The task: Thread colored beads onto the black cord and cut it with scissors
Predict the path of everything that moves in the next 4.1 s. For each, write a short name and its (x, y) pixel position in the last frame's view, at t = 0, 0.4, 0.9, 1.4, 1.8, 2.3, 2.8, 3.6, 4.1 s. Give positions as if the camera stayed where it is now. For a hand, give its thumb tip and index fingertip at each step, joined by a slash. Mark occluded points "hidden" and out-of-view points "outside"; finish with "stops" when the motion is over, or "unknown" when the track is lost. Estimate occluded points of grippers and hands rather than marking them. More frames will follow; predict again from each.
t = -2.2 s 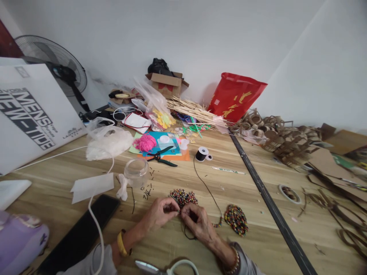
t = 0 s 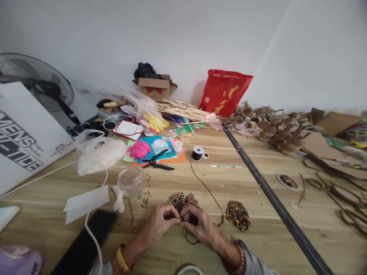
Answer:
right hand: (179, 222)/(181, 221) (181, 222)/(181, 220) (182, 221)/(181, 218) (181, 223)/(182, 222) (183, 220)/(191, 230) (180, 226)/(183, 223) (184, 219)/(184, 221) (187, 214)/(188, 217) (202, 213)/(200, 213)

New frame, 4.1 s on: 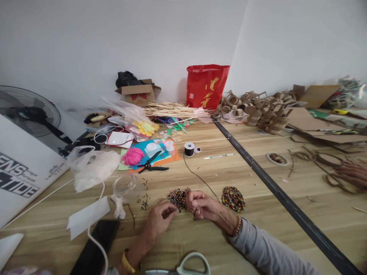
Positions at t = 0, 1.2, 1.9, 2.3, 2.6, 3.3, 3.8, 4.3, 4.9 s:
left hand: (174, 211)/(177, 214) (173, 209)/(176, 212) (174, 208)/(175, 210) (177, 212)/(176, 210) (178, 214)/(176, 210) stops
right hand: (193, 204)/(193, 204) (182, 205)/(186, 207) (179, 212)/(183, 214) (179, 212)/(183, 214) (180, 212)/(183, 214) stops

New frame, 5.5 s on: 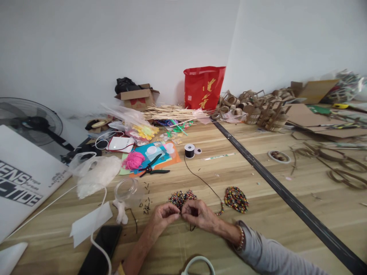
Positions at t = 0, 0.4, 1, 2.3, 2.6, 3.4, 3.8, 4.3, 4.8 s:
left hand: (181, 217)/(179, 214) (182, 217)/(179, 215) (182, 217)/(179, 214) (182, 218)/(180, 215) (182, 219)/(180, 216) (183, 219)/(180, 218) stops

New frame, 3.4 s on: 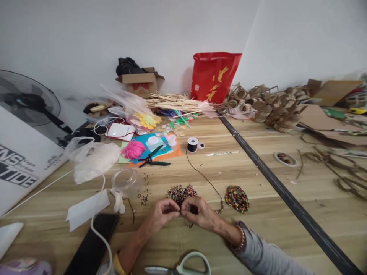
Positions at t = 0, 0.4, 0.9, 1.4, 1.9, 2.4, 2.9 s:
left hand: (182, 216)/(179, 214) (179, 216)/(180, 214) (176, 218)/(180, 217) (177, 218)/(179, 216) (177, 220)/(178, 220) (176, 223)/(179, 225) (174, 222)/(178, 224)

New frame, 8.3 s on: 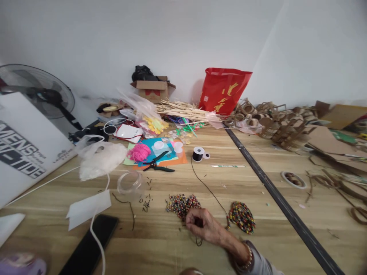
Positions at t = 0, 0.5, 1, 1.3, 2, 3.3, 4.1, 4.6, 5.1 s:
crumpled white tissue: hidden hidden hidden (124, 218) (122, 207) stops
right hand: (186, 228)/(188, 230) (186, 227)/(188, 229) (185, 228)/(189, 230) (185, 227)/(189, 229) (185, 227)/(189, 229) (187, 220)/(191, 223) (188, 224)/(190, 225) (191, 228)/(190, 229) (190, 228)/(191, 231)

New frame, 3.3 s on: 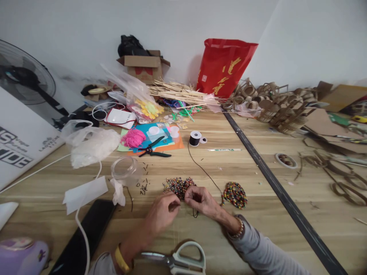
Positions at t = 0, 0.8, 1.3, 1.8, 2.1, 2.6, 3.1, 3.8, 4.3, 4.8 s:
left hand: (177, 206)/(180, 209) (181, 203)/(180, 200) stops
right hand: (184, 200)/(187, 203) (185, 204)/(187, 205) (188, 207)/(187, 208) (187, 208)/(187, 210) (191, 193)/(192, 197) (190, 196)/(192, 201) (185, 207)/(187, 210) stops

